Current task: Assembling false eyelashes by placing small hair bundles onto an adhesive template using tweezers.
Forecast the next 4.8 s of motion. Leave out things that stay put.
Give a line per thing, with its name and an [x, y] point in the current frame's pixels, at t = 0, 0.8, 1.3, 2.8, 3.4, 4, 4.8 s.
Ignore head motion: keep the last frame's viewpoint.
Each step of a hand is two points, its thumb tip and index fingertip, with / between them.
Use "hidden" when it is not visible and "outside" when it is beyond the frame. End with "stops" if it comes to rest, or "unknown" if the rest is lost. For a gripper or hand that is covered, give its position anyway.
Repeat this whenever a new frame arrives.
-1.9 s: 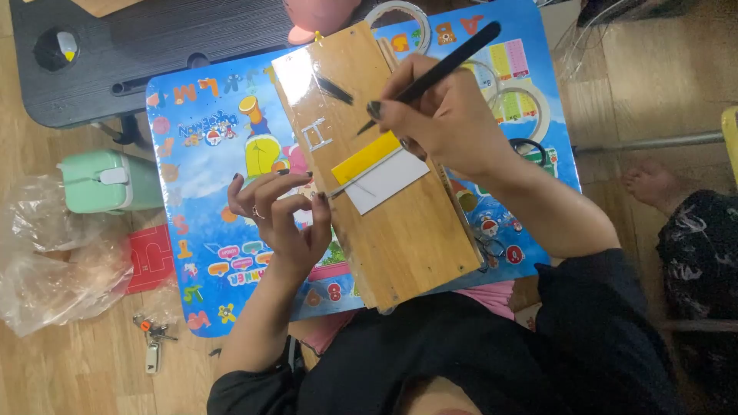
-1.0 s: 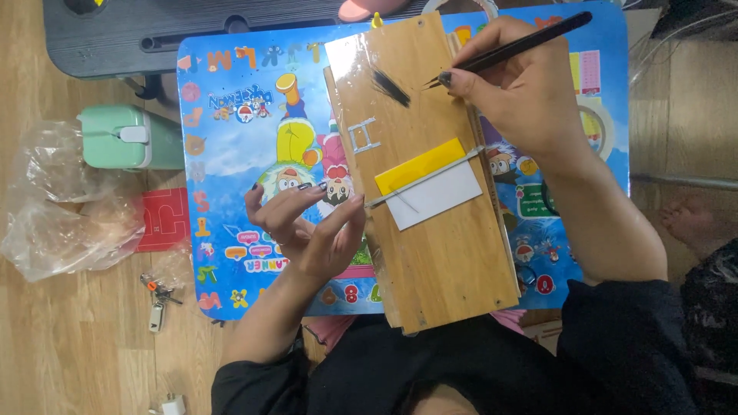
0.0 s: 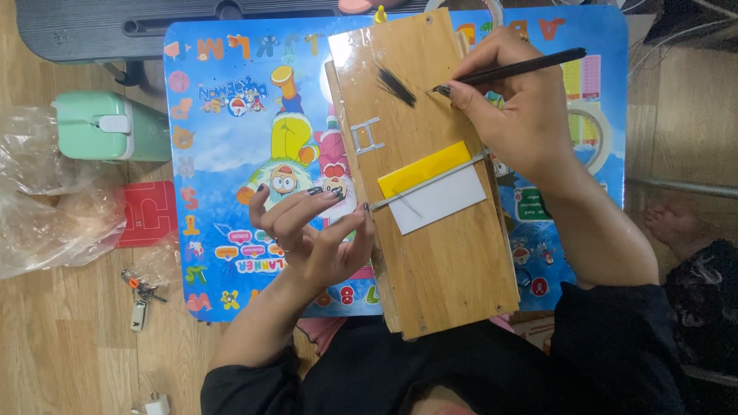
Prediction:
black tweezers: [507, 70] [522, 57] [532, 65] [565, 44] [518, 69] [509, 74] [550, 85]
right hand: [447, 84]/[456, 75] [459, 71]/[468, 66] [465, 64]/[474, 59] [489, 53]/[501, 50] [456, 83]/[467, 72] [449, 83]/[459, 75] [469, 76]/[483, 73]

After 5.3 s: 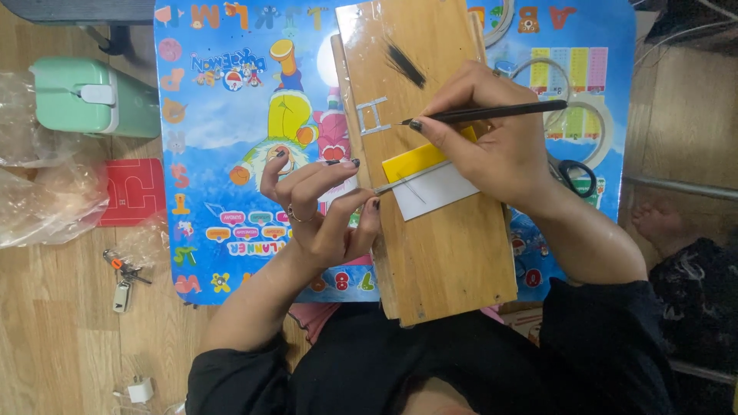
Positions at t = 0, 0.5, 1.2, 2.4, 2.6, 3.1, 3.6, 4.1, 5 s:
black tweezers: [484, 113] [478, 110] [479, 109] [476, 101] [470, 96] [468, 97] [535, 139] [534, 159] [518, 181]
left hand: [363, 198]/[363, 200] [367, 198]/[365, 198] [370, 198]/[369, 195] [370, 197]/[369, 197] [371, 198]/[370, 192] [388, 213]/[384, 183] [422, 229]/[403, 195] [417, 217]/[385, 176] [413, 216]/[388, 187]
right hand: [417, 123]/[426, 111] [416, 122]/[425, 114] [416, 120]/[425, 110] [414, 116]/[425, 108] [406, 111]/[417, 103] [409, 115]/[425, 110] [462, 159]/[474, 155] [465, 164]/[474, 163] [457, 190]/[464, 176]

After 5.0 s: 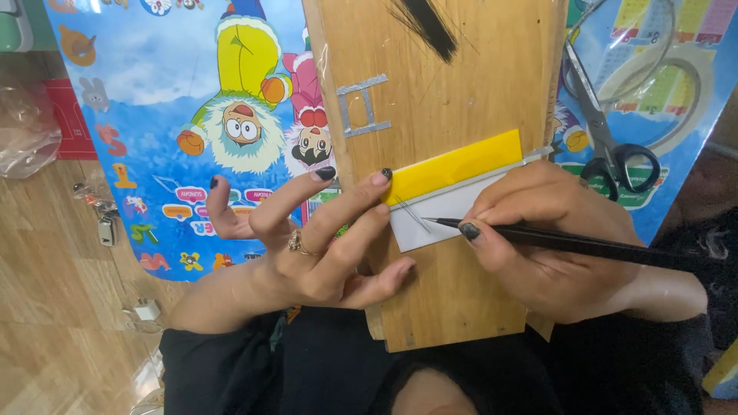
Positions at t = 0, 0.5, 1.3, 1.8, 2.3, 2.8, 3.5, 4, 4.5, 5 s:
black tweezers: [565, 242] [564, 241] [565, 240] [571, 246] [644, 229] [653, 75] [645, 83] [614, 87] [648, 97] [584, 103]
left hand: [406, 262]/[375, 214] [416, 303]/[393, 222] [422, 308]/[410, 209] [422, 314]/[385, 226] [418, 309]/[401, 200] [406, 304]/[376, 220] [406, 294]/[378, 219] [405, 295]/[379, 222] [401, 298]/[378, 222] [401, 301]/[379, 219]
right hand: [473, 229]/[486, 215] [472, 231]/[481, 215] [474, 231]/[482, 215] [480, 233]/[495, 213] [522, 192]/[538, 182] [527, 48]/[541, 38] [514, 63]/[529, 68] [484, 68]/[500, 72] [510, 68]/[524, 73] [435, 119]/[450, 121]

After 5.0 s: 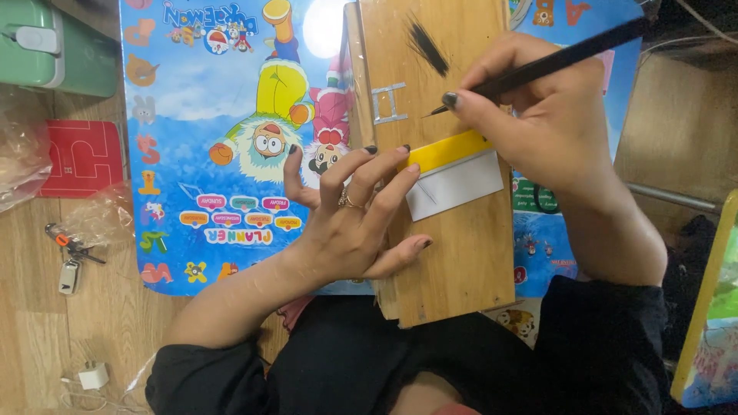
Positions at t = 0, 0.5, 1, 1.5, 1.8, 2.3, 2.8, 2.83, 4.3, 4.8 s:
black tweezers: [537, 69] [501, 51] [490, 49] [572, 134] [555, 141] [548, 147] [544, 149] [544, 149] [621, 107] [564, 70]
left hand: [427, 236]/[409, 171] [427, 239]/[406, 175] [428, 238]/[408, 175] [429, 217]/[407, 174] [428, 209]/[404, 175] [426, 209]/[404, 180] [426, 209]/[406, 180] [426, 209]/[407, 179] [418, 256]/[406, 179] [413, 256]/[403, 190]
right hand: [450, 91]/[461, 90] [425, 88]/[436, 89] [421, 81]/[430, 83] [487, 159]/[496, 154] [476, 159]/[485, 157] [474, 167]/[479, 158] [471, 168]/[475, 161] [472, 167]/[475, 161] [552, 98]/[561, 99] [500, 57]/[505, 52]

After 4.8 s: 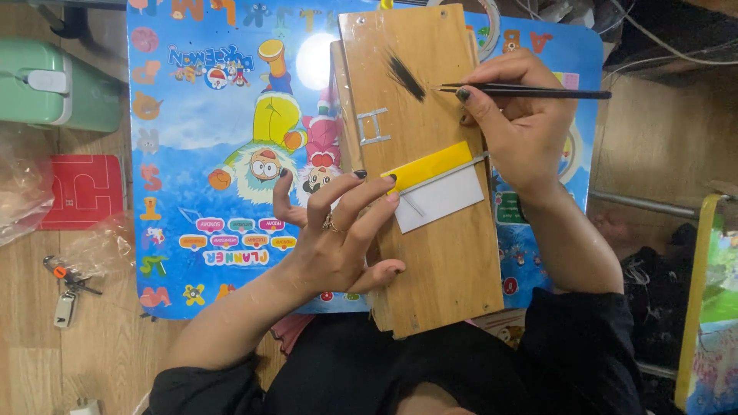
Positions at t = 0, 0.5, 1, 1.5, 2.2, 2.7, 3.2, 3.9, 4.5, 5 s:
black tweezers: [524, 91] [520, 87] [527, 73] [512, 124] [508, 117] [523, 201] [517, 209] [522, 209] stops
left hand: [402, 262]/[390, 202] [403, 260]/[393, 201] [404, 257]/[393, 201] [401, 264]/[390, 212] [403, 231]/[378, 200] [409, 218]/[382, 186] [406, 217]/[383, 192] [409, 258]/[395, 192] [415, 271]/[412, 192] [420, 270]/[413, 192]
right hand: [468, 83]/[472, 78] [461, 81]/[469, 78] [474, 72]/[483, 70] [441, 130]/[449, 131] [435, 128]/[444, 129] [480, 197]/[486, 195] [472, 213]/[478, 202] stops

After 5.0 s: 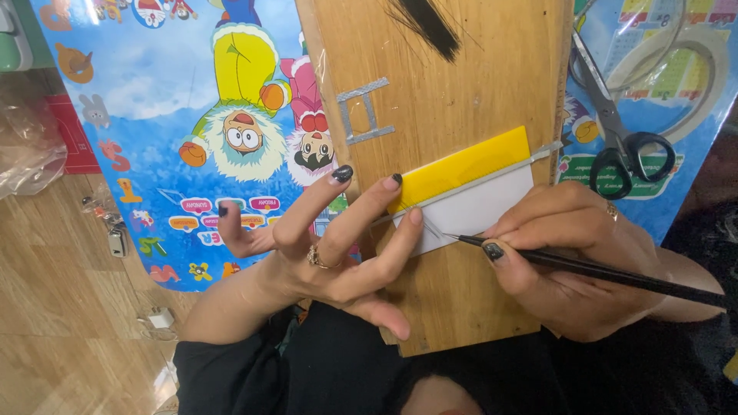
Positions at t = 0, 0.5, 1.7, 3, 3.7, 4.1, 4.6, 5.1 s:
black tweezers: [586, 266] [588, 270] [674, 103] [670, 78] [622, 125] [684, 99] [737, 92] [599, 160]
left hand: [411, 344]/[414, 216] [412, 343]/[413, 219] [394, 343]/[374, 263] [393, 331]/[377, 259] [392, 332]/[378, 256] [392, 330]/[378, 253] [389, 325]/[378, 251] [391, 333]/[380, 251]
right hand: [497, 246]/[510, 236] [502, 252]/[515, 239] [540, 65]/[551, 59] [526, 41]/[544, 40] [507, 72]/[525, 77] [548, 51]/[563, 50] [564, 62]/[583, 73] [564, 98]/[573, 98]

